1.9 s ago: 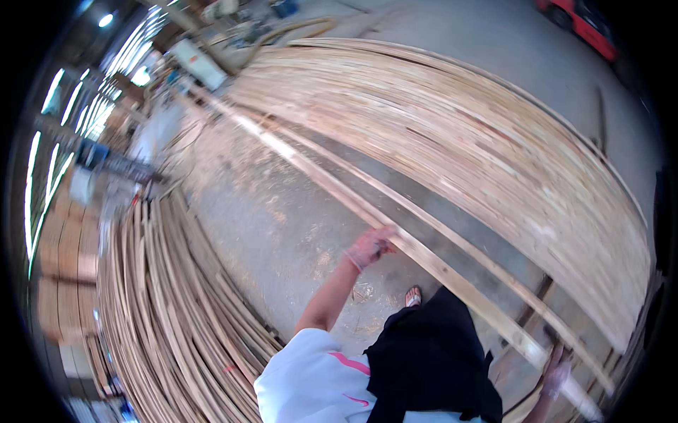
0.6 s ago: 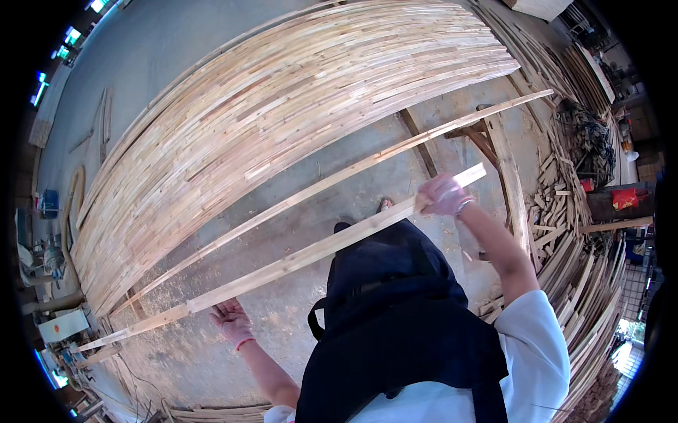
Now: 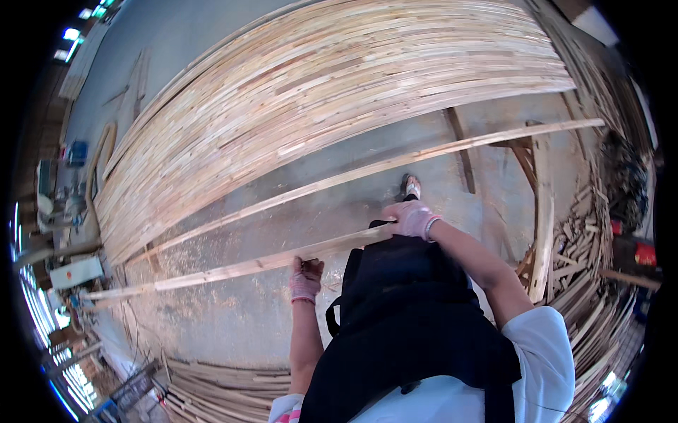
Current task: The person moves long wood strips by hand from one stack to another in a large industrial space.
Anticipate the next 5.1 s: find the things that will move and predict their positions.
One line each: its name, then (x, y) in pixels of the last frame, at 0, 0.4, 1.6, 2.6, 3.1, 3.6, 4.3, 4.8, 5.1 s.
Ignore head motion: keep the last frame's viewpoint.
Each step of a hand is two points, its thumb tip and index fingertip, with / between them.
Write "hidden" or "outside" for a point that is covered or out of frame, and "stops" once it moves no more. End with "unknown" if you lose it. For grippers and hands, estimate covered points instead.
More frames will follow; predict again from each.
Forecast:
long pale wood strip: (238, 270) (99, 315) (99, 315) (99, 315) hidden hidden hidden hidden hidden
long pale wood strip: (339, 179) (339, 179) (298, 260) (302, 277) (306, 291) (289, 285) (304, 278) (310, 285) (296, 316)
left hand: (296, 257)/(304, 258) (329, 292)/(333, 292) (320, 252)/(332, 248) (339, 247)/(349, 251) (352, 256)/(358, 255) (314, 269)/(320, 266) (353, 262)/(358, 259) (398, 254)/(404, 249) (404, 273)/(408, 266)
right hand: (386, 230)/(388, 214) (419, 189)/(422, 176) (489, 227)/(487, 217) (547, 205)/(547, 186) (532, 208)/(533, 188) (507, 214)/(504, 202) (472, 213)/(478, 208) (568, 182)/(569, 186) (577, 178)/(578, 177)

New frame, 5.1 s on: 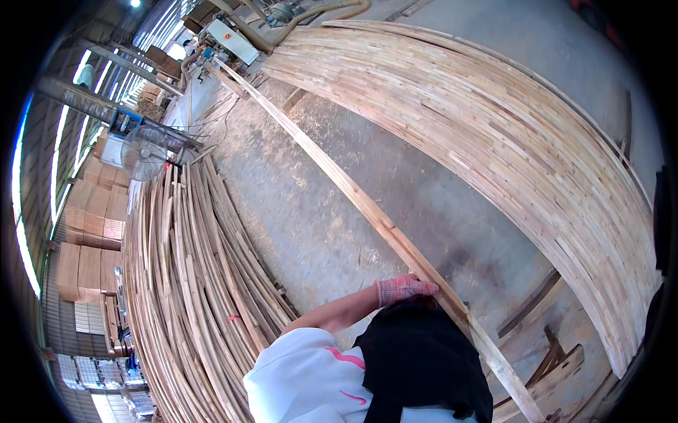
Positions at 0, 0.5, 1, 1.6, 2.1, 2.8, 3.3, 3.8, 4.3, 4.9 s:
long pale wood strip: (371, 211) (345, 155) (365, 177) (364, 182) (346, 156) (326, 92) hidden hidden hidden hidden
bundle of long wood strips: hidden hidden hidden hidden hidden hidden hidden (485, 210) (478, 220) (504, 272)
left hand: (436, 286)/(439, 290) (359, 159)/(364, 162) (411, 237)/(425, 243) (346, 168)/(352, 176) (407, 234)/(415, 243) (411, 234)/(413, 239) (546, 243)/(536, 242) (541, 231)/(547, 231) (540, 256)/(540, 257) (514, 260)/(503, 259)
right hand: (557, 408)/(557, 410) (545, 320)/(535, 332) (436, 237)/(443, 243) (481, 303)/(488, 309) (439, 238)/(442, 237) (540, 315)/(533, 313) (553, 281)/(547, 278) (543, 277)/(538, 275) (539, 286)/(533, 285) (532, 291)/(526, 290)

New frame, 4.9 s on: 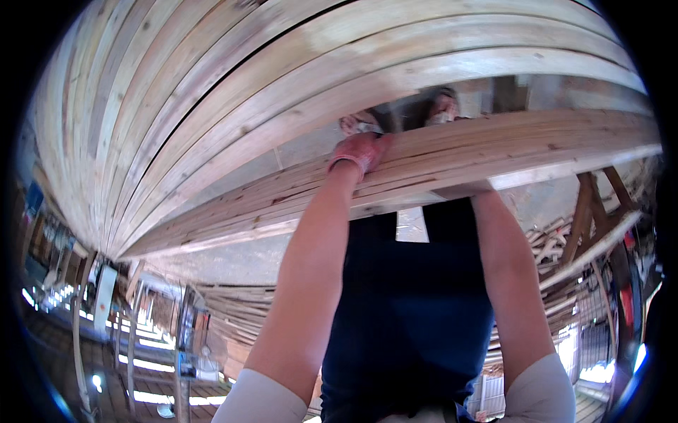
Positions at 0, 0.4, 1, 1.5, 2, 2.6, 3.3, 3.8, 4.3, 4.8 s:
bundle of long wood strips: (397, 174) (420, 177) (418, 226) (348, 214) (254, 238) (264, 209) stops
long pale wood strip: hidden hidden hidden hidden hidden outside outside outside (397, 384) outside
left hand: (390, 137)/(375, 141) (389, 177)/(369, 176) (403, 246)/(386, 230) (274, 306)/(263, 292) (318, 321)/(331, 314) (253, 372)/(261, 386) (280, 393)/(291, 406) (318, 398)/(317, 395) (306, 371)/(304, 371) (293, 387)/(299, 391)
right hand: (482, 131)/(469, 123) (486, 180)/(475, 168) (479, 245)/(471, 232) (524, 337)/(540, 329) (545, 294)/(554, 284) (542, 374)/(552, 378) (549, 359)/(559, 358) (535, 360)/(551, 357) (522, 361)/(533, 359) (537, 334)/(547, 328)

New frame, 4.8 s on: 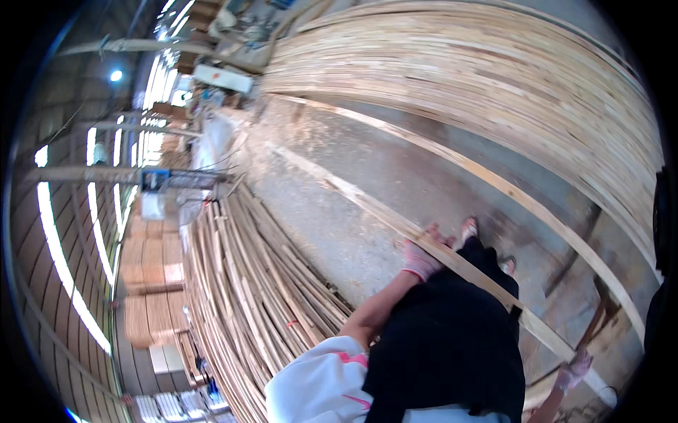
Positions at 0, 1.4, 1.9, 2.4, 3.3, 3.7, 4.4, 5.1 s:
bundle of long wood strips: (466, 164) (466, 164) (466, 164) (466, 164) (466, 164) (455, 168) (445, 168) (458, 167)
long pale wood strip: (408, 229) (364, 190) (375, 191) (396, 203) (366, 183) (237, 120) stops
left hand: (424, 226)/(439, 226) (361, 199)/(375, 201) (355, 180)/(372, 182) (383, 196)/(395, 201) (402, 209)/(409, 211) (404, 238)/(412, 241) (411, 252)/(417, 254) (412, 217)/(426, 219)

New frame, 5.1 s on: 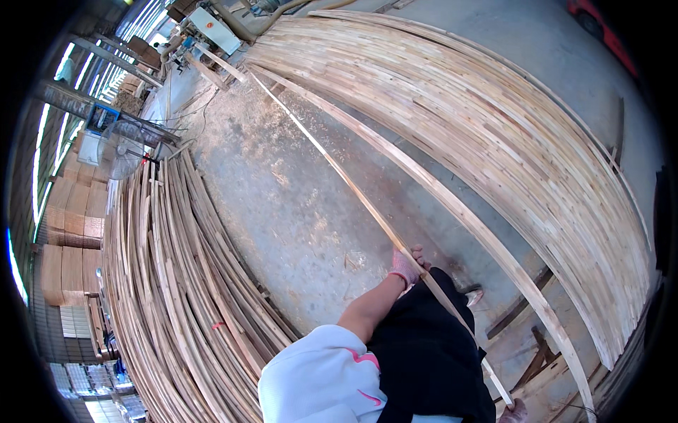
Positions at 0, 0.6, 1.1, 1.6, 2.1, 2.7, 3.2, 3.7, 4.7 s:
long pale wood strip: (376, 215) (400, 270) (425, 295) (411, 276) (393, 249) (382, 247) (380, 306) (335, 177) (406, 240)
left hand: (399, 243)/(417, 249) (421, 265)/(432, 274) (423, 273)/(436, 282) (421, 266)/(437, 275) (424, 283)/(432, 296) (455, 308)/(460, 308) (451, 337)/(458, 327) (388, 195)/(397, 197) (411, 251)/(411, 256)
right hand: (510, 403)/(514, 400) (532, 402)/(542, 398) (531, 396)/(538, 391) (522, 400)/(527, 393) (500, 366)/(505, 362) (536, 369)/(534, 376) outside (566, 387)/(564, 384) (456, 286)/(472, 281)

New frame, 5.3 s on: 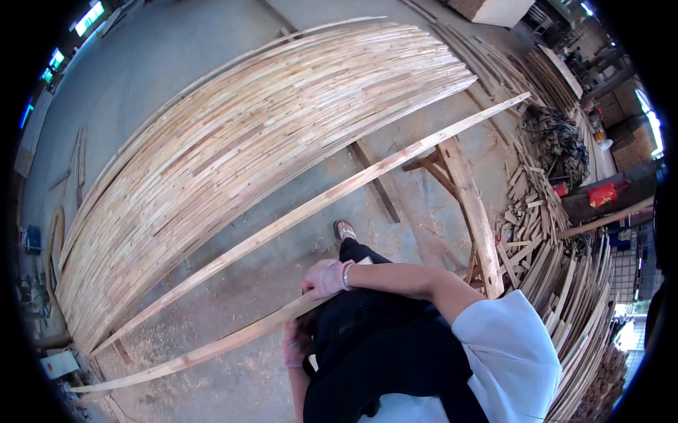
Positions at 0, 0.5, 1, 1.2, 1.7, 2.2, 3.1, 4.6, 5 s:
long pale wood strip: (228, 343) (100, 345) (100, 345) (100, 345) (100, 345) (100, 345) hidden hidden hidden
long pale wood strip: hidden hidden hidden (252, 262) (226, 328) (240, 330) (263, 339) (256, 332) (253, 333)
left hand: (293, 317)/(303, 306) (264, 356)/(271, 355) (303, 342)/(307, 338) (293, 327)/(295, 323) (265, 306)/(273, 293) (270, 308)/(278, 303) (300, 308)/(309, 296) (340, 277)/(342, 271) (355, 287)/(356, 272)
right hand: (310, 296)/(313, 288) (349, 205)/(348, 196) (377, 181)/(377, 182) (386, 185)/(387, 186) (446, 225)/(446, 214) (491, 189)/(488, 184) (477, 186)/(475, 182) (419, 214)/(423, 213) (508, 171)/(509, 168)

